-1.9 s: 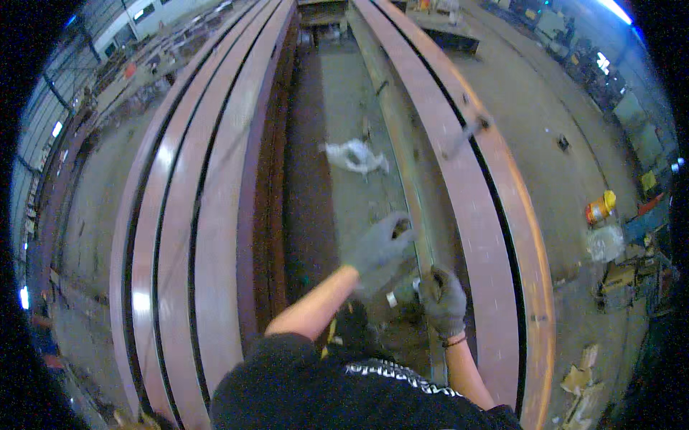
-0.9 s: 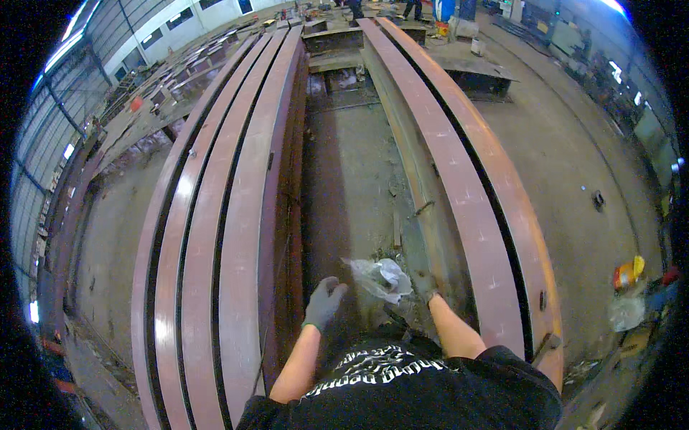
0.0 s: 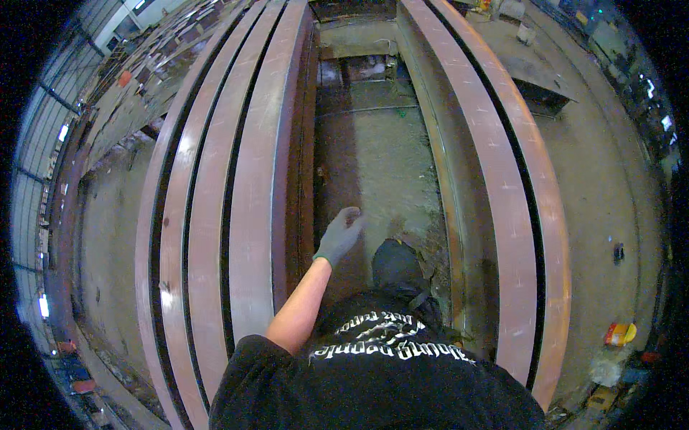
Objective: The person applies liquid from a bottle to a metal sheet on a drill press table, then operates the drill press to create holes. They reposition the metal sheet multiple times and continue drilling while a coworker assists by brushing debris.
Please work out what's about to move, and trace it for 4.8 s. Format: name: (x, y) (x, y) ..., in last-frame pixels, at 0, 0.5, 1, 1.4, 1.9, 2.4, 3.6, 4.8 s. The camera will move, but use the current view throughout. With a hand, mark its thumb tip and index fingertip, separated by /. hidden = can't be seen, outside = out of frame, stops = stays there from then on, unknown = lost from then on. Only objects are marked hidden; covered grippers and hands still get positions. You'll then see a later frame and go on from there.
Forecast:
long power cable with taped splice: hidden hidden hidden hidden (345, 61) (349, 36) (345, 34) (331, 102)
left hand: (365, 218)/(355, 209) (327, 138)/(321, 144) (347, 99)/(338, 105) (333, 93)/(323, 97) (349, 65)/(348, 70) (351, 36)/(352, 39) (346, 42)/(342, 39) (336, 114)/(332, 122)
right hand: (439, 316)/(442, 320) (433, 152)/(437, 156) (436, 148)/(440, 152) (432, 146)/(434, 148) (408, 90)/(410, 95) (373, 50)/(378, 57) (399, 72)/(404, 73) (391, 65)/(394, 68)

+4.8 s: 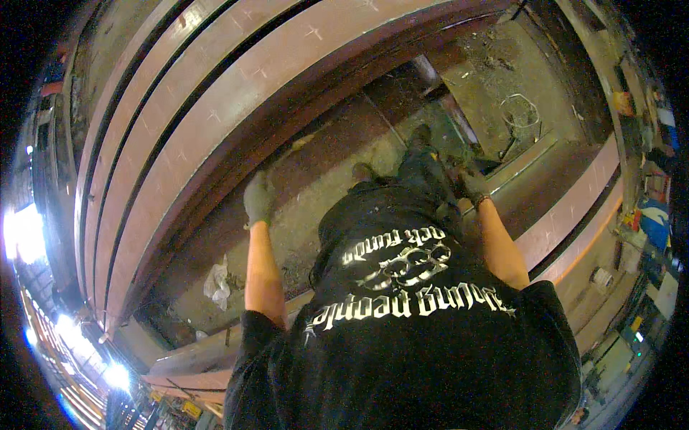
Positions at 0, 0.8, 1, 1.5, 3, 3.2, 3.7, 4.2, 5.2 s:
long power cable with taped splice: (307, 140) (269, 183) (264, 191) (246, 205) (156, 228) (152, 222) (176, 234) (106, 317) (106, 317)
left hand: (273, 179)/(267, 176) (253, 227)/(246, 224) (244, 231)/(235, 228) (216, 253)/(213, 249) (114, 301)/(111, 299) (110, 297)/(109, 298) (146, 307)/(143, 300) (212, 239)/(199, 241) (225, 332)/(229, 329)
right hand: (456, 172)/(460, 172) (446, 176)/(451, 170) (439, 158)/(443, 157) (407, 117)/(411, 119) (417, 160)/(418, 157) (421, 156)/(423, 152) (418, 155)/(417, 158) (426, 134)/(429, 130) (285, 212)/(292, 203)

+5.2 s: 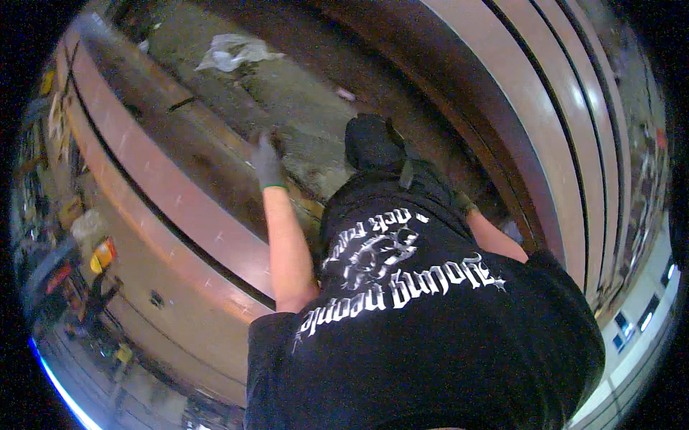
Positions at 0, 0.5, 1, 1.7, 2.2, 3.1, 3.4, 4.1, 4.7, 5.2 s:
left hand: (267, 130)/(264, 127) (242, 81)/(231, 90) (193, 46)/(183, 48) outside outside unknown
right hand: (443, 192)/(446, 193) (368, 66)/(377, 67) (230, 3)/(239, 3) outside unknown

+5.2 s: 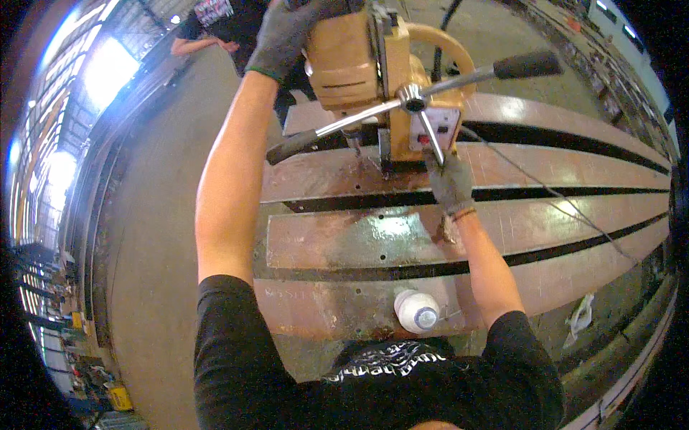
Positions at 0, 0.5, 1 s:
yellow magnetic drill press: (396, 86) (363, 95) (361, 88)
left hand: outside (305, 35)/(292, 11) (330, 24)/outside
right hand: (426, 153)/(435, 158) (440, 116)/(442, 107) (437, 87)/(439, 80)

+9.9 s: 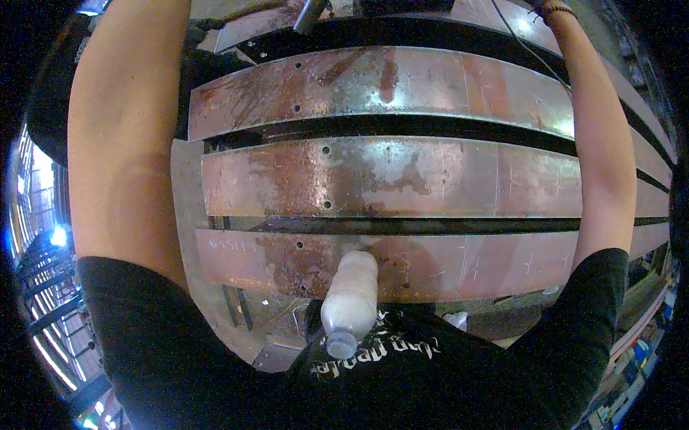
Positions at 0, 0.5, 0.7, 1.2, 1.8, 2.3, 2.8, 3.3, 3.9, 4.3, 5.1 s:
yellow magnetic drill press: (371, 6) outside outside outside outside outside outside outside outside outside outside

